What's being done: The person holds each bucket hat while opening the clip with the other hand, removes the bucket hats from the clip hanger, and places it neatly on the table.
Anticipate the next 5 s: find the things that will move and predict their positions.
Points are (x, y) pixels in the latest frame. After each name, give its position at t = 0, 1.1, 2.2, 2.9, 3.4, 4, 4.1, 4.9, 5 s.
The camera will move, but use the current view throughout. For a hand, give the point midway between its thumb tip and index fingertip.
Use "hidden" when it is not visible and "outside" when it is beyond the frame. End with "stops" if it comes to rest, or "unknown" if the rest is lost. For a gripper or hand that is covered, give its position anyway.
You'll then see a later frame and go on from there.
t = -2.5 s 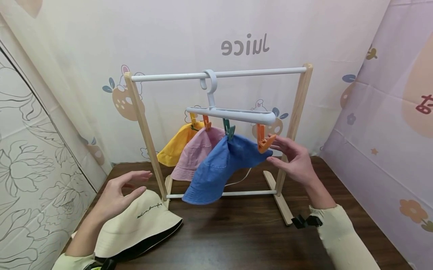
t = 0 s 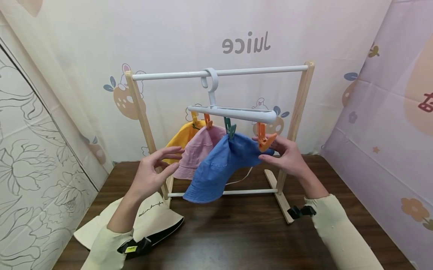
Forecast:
left hand: (186, 157) (201, 149) (214, 143) (220, 137) (224, 140) (226, 150) (227, 151) (227, 157) (227, 157)
right hand: (267, 147) (262, 145) (259, 140) (252, 139) (249, 137) (246, 136) (245, 135) (245, 132) (245, 132)

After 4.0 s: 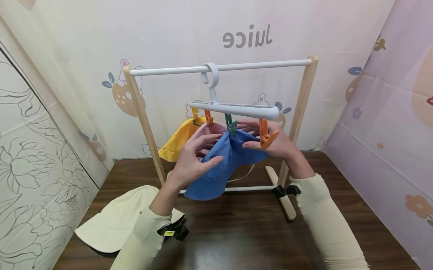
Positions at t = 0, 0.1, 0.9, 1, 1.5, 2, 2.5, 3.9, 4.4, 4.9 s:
left hand: (227, 147) (227, 149) (227, 155) (227, 155) (229, 153) (231, 153) (233, 152) (238, 152) (237, 156) (235, 158)
right hand: (247, 133) (246, 133) (246, 129) (246, 129) (246, 129) (245, 128) (244, 124) (243, 116) stops

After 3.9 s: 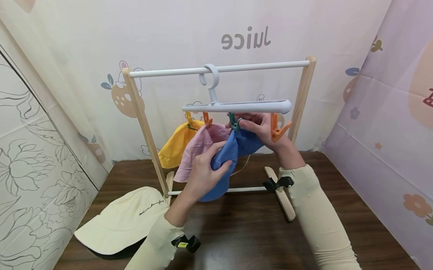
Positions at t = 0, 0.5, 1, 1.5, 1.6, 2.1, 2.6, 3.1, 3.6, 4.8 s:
blue bucket hat: (227, 157) (228, 159) (228, 161) (228, 162) (228, 162) (229, 162) (229, 162) (230, 163) stops
left hand: (237, 153) (236, 157) (235, 159) (233, 159) (233, 159) (234, 158) (234, 159) (234, 160) (234, 162) (232, 165)

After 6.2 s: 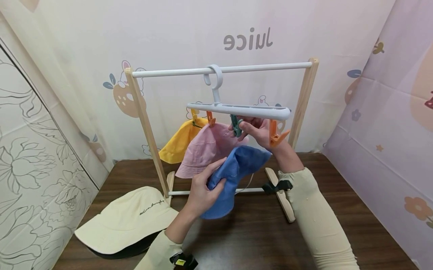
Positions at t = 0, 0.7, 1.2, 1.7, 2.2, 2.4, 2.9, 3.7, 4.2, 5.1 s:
blue bucket hat: (231, 175) (232, 177) (231, 179) (230, 180) (230, 181) (229, 181) (228, 181) (224, 185) (221, 191) (217, 197)
white clip hanger with colored clips: (235, 110) (236, 108) (238, 106) (240, 103) (242, 99) (243, 98) (242, 98) (240, 100) stops
left hand: (232, 171) (232, 172) (233, 174) (231, 175) (230, 175) (230, 175) (229, 176) (226, 180) (224, 184) (217, 190)
right hand: (245, 121) (247, 119) (247, 117) (251, 115) (257, 111) (257, 110) (258, 112) (260, 122) (260, 126) (257, 139)

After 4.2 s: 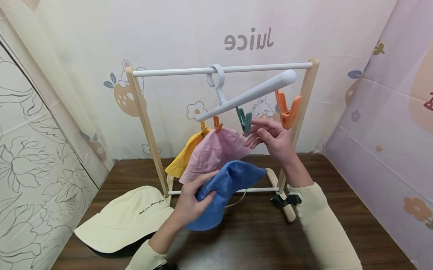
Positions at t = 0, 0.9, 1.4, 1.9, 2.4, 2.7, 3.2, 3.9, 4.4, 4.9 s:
blue bucket hat: (221, 191) (217, 197) (211, 203) (209, 207) (210, 213) (211, 215) (208, 215) (204, 212) (204, 214) (204, 217)
left hand: (224, 184) (217, 190) (212, 195) (207, 197) (210, 202) (211, 204) (208, 201) (203, 197) stops
right hand: (261, 126) (257, 139) (255, 143) (258, 146) (258, 149) stops

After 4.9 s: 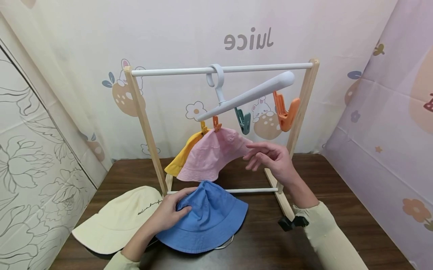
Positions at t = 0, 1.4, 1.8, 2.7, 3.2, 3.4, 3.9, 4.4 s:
left hand: (201, 199) (197, 197) (196, 199) (195, 198) (192, 192) (192, 188) (191, 180) (193, 173)
right hand: (258, 152) (260, 154) (261, 155) (261, 154) (260, 150) (259, 149) (257, 146) (255, 142)

